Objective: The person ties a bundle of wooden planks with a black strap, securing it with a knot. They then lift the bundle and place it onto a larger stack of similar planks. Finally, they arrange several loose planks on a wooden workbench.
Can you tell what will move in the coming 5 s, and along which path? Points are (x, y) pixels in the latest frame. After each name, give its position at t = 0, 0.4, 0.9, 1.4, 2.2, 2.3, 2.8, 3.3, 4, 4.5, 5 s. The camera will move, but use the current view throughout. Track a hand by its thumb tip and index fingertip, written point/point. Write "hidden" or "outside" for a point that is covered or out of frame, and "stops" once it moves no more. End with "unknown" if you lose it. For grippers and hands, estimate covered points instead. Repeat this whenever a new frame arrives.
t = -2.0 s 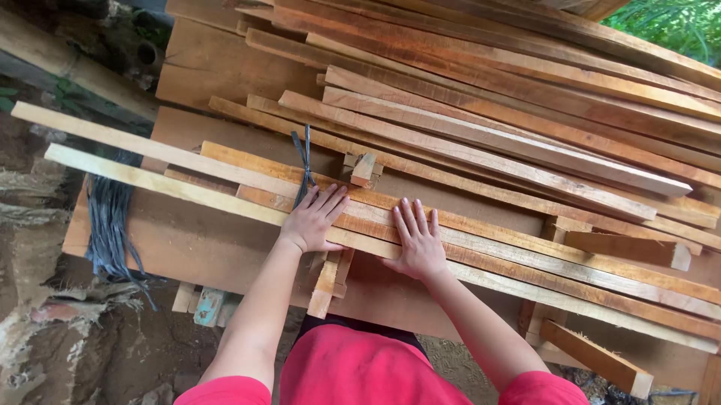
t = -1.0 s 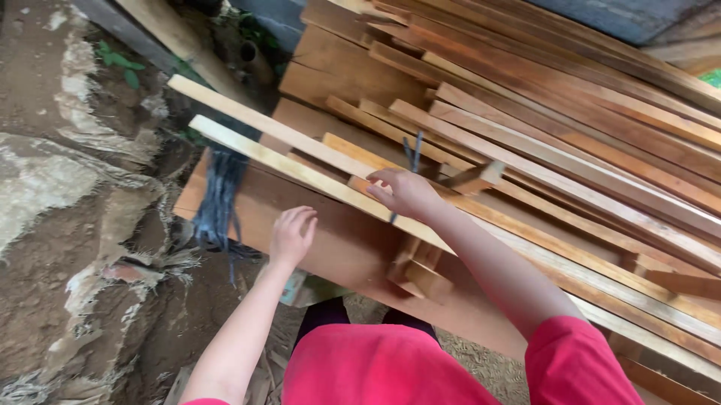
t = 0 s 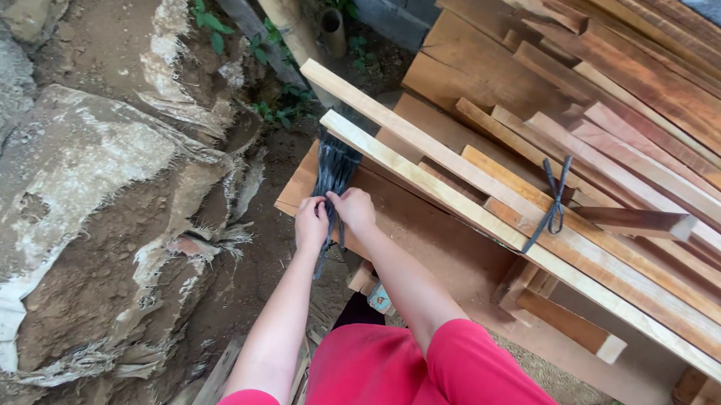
black strap: (339, 220) (342, 217) (392, 232) (438, 248) (607, 280) (622, 289) (651, 340) (655, 353) (667, 345) (657, 352) (660, 365)
left hand: (322, 205)/(326, 201) (329, 206)/(327, 203) (348, 213)/(323, 202) (339, 214)/(323, 199) (587, 271)/(583, 253) (597, 284)/(591, 264) (607, 354)/(641, 306) (587, 359)/(644, 332) (610, 375)/(660, 338) (611, 368)/(664, 337) (611, 367)/(662, 337)
right hand: (331, 196)/(341, 203) (356, 199)/(354, 200) (391, 210)/(382, 214) (418, 212)/(413, 219) (627, 297)/(609, 287) (640, 310)/(624, 299) (686, 367)/(693, 375) (683, 374)/(691, 360) (679, 363)/(696, 343) (671, 370)/(690, 352) (673, 388)/(680, 378)

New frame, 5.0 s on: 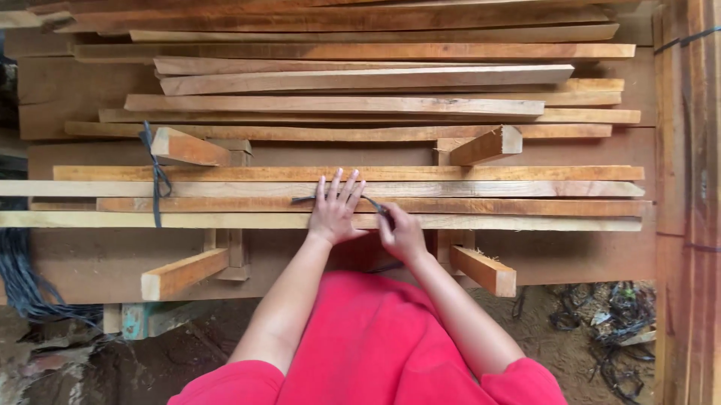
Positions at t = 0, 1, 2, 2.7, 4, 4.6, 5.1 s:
black strap: (374, 206) (385, 249) hidden (376, 157) (393, 197) (386, 185) (383, 171)
left hand: (367, 231)/(364, 183) (355, 224)/(355, 223) (359, 167)/(352, 170) (382, 164)/(380, 150) (376, 168)/(378, 174) (385, 171)/(384, 177) (380, 155)/(380, 156)
right hand: (379, 218)/(376, 207) (383, 240)/(376, 247) (391, 232)/(391, 225) (374, 245)/(378, 245) (404, 166)/(391, 172) (416, 116)/(394, 128) (382, 186)/(384, 186)

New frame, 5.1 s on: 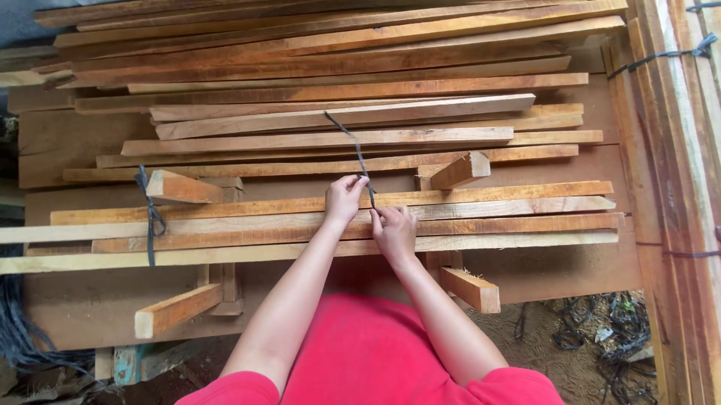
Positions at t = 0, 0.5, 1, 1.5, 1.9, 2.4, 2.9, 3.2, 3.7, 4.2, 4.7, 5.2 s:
black strap: (371, 197) (381, 191) (351, 181) (372, 198) (382, 213) (380, 206) (379, 217) (379, 215) (379, 199) (373, 210) (380, 197) (381, 207)
left hand: (367, 181)/(367, 182) (376, 204)/(377, 206) (385, 200)/(385, 201) (377, 183)/(378, 185) (374, 197)/(376, 197) (374, 198)/(376, 196) (376, 194)/(373, 195) (378, 192)/(374, 194) (378, 176)/(382, 185) (374, 183)/(374, 196) stops
right hand: (370, 212)/(372, 211) (385, 202)/(380, 198) (371, 206)/(370, 206) (374, 198)/(369, 207) (384, 188)/(378, 196) (381, 201)/(376, 193) (376, 206)/(369, 208) (372, 205)/(371, 201) (380, 195)/(377, 187) (376, 217)/(371, 216) (380, 201)/(374, 204) (385, 185)/(377, 193)

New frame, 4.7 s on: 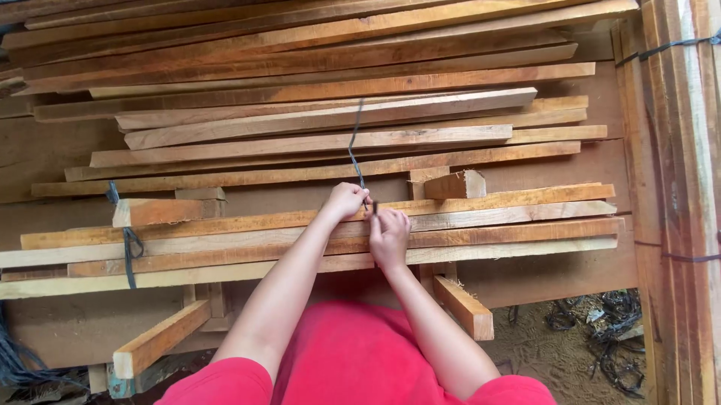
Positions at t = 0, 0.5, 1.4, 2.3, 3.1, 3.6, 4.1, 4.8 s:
left hand: (367, 193)/(368, 202) (368, 193)/(372, 207) (372, 184)/(377, 196) (371, 191)/(376, 195) (372, 203)/(373, 208) (375, 200)/(370, 205) (363, 157)/(371, 164) (379, 208)/(376, 205)
right hand: (372, 216)/(365, 219) (376, 201)/(368, 209) (366, 227)/(364, 228) (374, 216)/(368, 226) (364, 231)/(363, 233) stops

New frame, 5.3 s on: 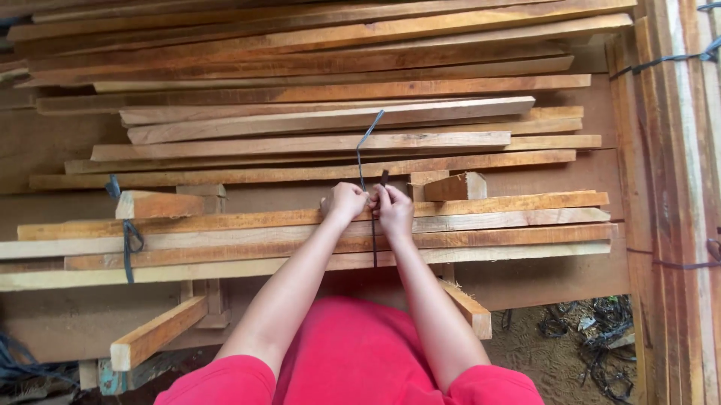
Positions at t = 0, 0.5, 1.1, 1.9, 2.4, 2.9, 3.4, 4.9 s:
left hand: (366, 196)/(367, 199) (368, 180)/(372, 184) (371, 201)/(372, 197) (371, 201)/(372, 200) (369, 192)/(368, 195) (370, 182)/(367, 182) (368, 181)/(366, 182) (332, 183)/(328, 179)
right hand: (379, 187)/(373, 191) (370, 194)/(369, 193) (377, 191)/(374, 194) (378, 207)/(375, 213) (373, 205)/(375, 201) (376, 216)/(383, 221) (381, 206)/(380, 209) (384, 219)/(389, 209)

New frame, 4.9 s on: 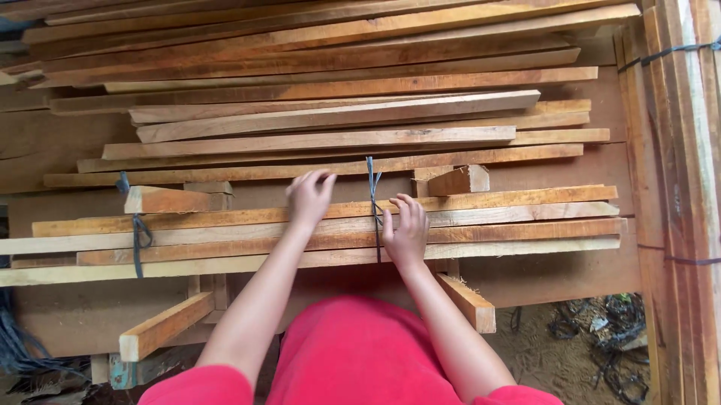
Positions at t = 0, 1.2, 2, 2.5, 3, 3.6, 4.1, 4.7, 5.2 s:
bundle of wooden planks: (281, 239) (281, 239) (271, 228) (274, 233) (267, 237) (264, 240) (265, 212) (254, 208) (258, 211)
black strap: (375, 215) (375, 215) (380, 183) (382, 194) (383, 217) (383, 218) (398, 216) (377, 208) (381, 210)
left hand: (333, 175)/(330, 172) (291, 226)/(268, 202) (281, 222)/(272, 196) (291, 223)/(272, 200) (271, 248)/(262, 203) (194, 265)/(244, 270) (234, 236)/(259, 215) (270, 232)/(273, 241) (281, 227)/(278, 186)
right hand: (385, 210)/(391, 200) (358, 220)/(378, 195) (295, 222)/(314, 207) (294, 226)/(312, 199) (292, 243)/(307, 204) (295, 247)/(313, 208) (306, 230)/(309, 190) (294, 227)/(297, 185) (316, 231)/(320, 187)

